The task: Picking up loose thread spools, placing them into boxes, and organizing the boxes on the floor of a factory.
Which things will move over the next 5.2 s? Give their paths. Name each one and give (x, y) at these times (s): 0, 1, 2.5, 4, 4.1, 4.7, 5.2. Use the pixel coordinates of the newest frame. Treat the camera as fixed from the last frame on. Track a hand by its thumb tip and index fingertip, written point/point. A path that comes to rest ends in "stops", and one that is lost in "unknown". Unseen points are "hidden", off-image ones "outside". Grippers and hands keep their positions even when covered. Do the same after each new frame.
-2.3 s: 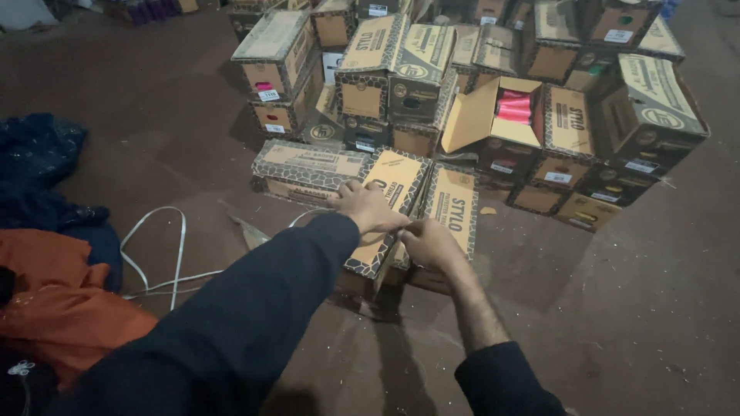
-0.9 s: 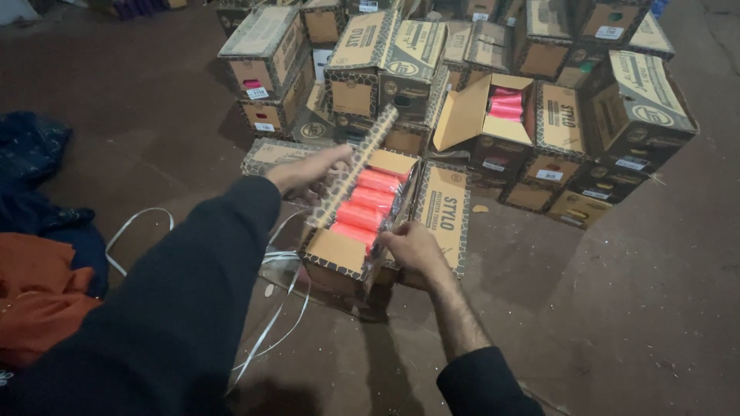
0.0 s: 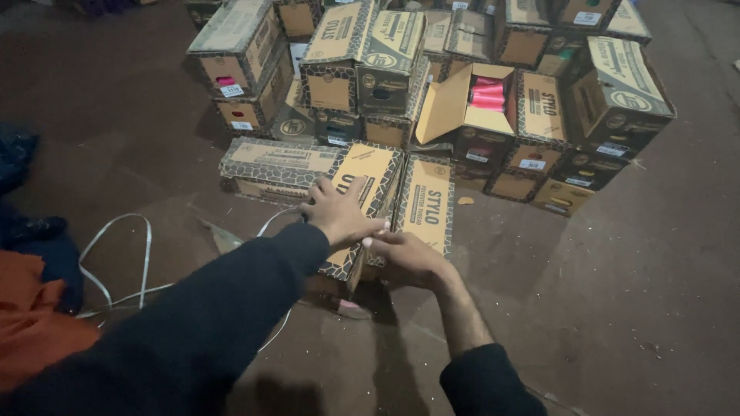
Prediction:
STYLO cardboard box of thread spools: (361, 210) (359, 220) (425, 187) (580, 106) (575, 104) (554, 85) (554, 85)
left hand: (390, 218)/(359, 180) (326, 210)/(360, 192) (402, 153)/(385, 179) (542, 168)/(529, 162) (534, 171)/(531, 166) (484, 198)/(488, 195) (426, 220)/(427, 216)
right hand: (360, 250)/(367, 243) (386, 227)/(403, 234) (456, 144)/(450, 175) (574, 152)/(560, 168) (576, 153)/(559, 166) (575, 139)/(557, 142) (435, 213)/(428, 196)

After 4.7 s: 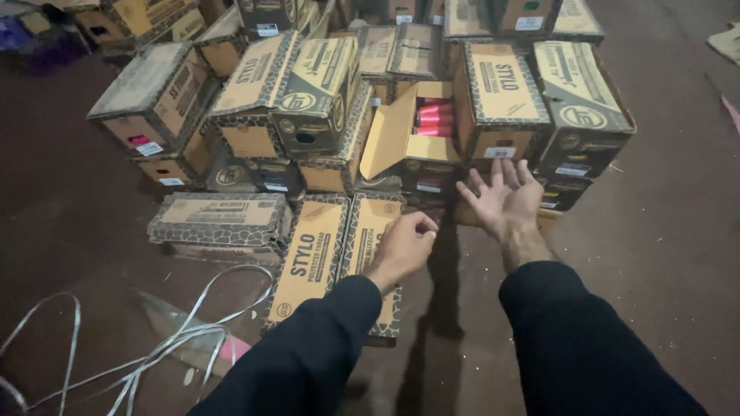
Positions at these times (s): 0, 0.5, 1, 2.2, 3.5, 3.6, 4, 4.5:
white ribbon strip: (156, 350) (156, 350) (163, 360) (151, 357) (244, 328) (235, 318) (246, 296) (322, 257)
left hand: (432, 237)/(436, 232) (367, 272)/(371, 264) (176, 379)/(180, 362) (169, 333)/(173, 338) (272, 282)/(279, 284) (266, 265)/(276, 270) (262, 229)/(262, 213) (304, 353)/(296, 342)
right hand: (522, 162)/(507, 162) (367, 270)/(369, 241) outside/(167, 370) (97, 399)/(154, 276) (211, 281)/(221, 238) (170, 297)/(210, 231) (214, 283)/(233, 264) (308, 234)/(328, 225)

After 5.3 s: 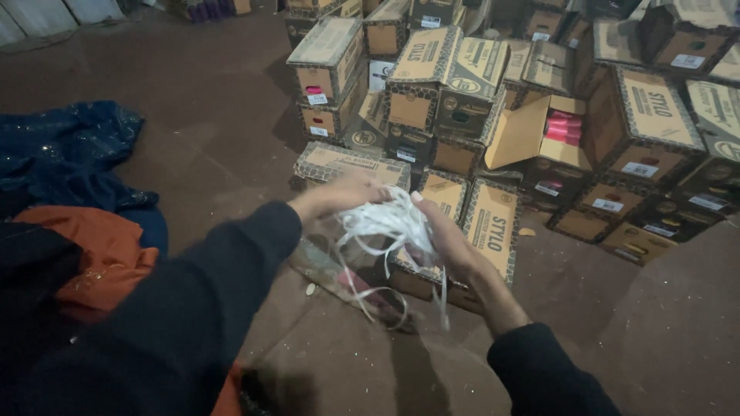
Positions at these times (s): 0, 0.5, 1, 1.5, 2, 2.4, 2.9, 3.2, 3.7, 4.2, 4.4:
white ribbon strip: (391, 231) (440, 197) (388, 248) (411, 249) (434, 224) (425, 170) outside outside hidden hidden hidden
left hand: (394, 199)/(391, 203) (403, 256)/(407, 260) (404, 205)/(401, 209) (424, 229)/(417, 233) (415, 247)/(409, 253) (420, 203)/(419, 186) outside outside unknown
right hand: (408, 194)/(398, 224) (449, 194)/(452, 203) (418, 262)/(410, 245) (428, 251)/(421, 236) (433, 230)/(439, 220) (429, 183)/(437, 183) outside outside unknown

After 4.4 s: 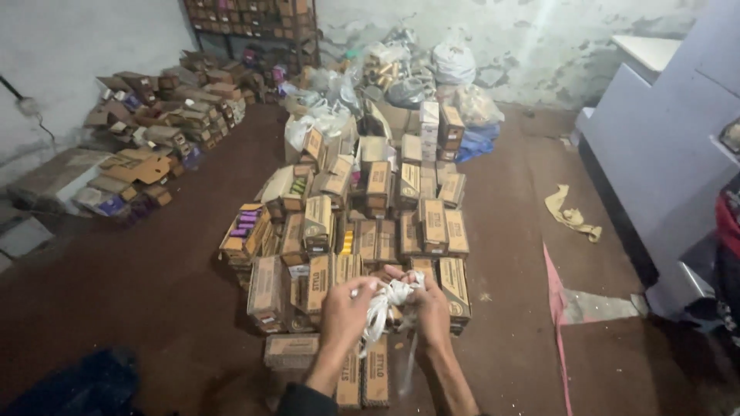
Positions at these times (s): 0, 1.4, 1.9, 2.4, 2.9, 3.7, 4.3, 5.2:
white ribbon strip: (388, 303) (302, 353) hidden hidden hidden hidden hidden hidden
left hand: (368, 285)/(373, 281) (261, 229)/(261, 234) (272, 211)/(257, 200) (312, 231)/(304, 217) (466, 268)/(462, 251) outside outside unknown
right hand: (403, 297)/(396, 279) (358, 306)/(345, 317) (319, 225)/(316, 197) (364, 233)/(372, 214) (521, 291)/(527, 275) outside outside unknown

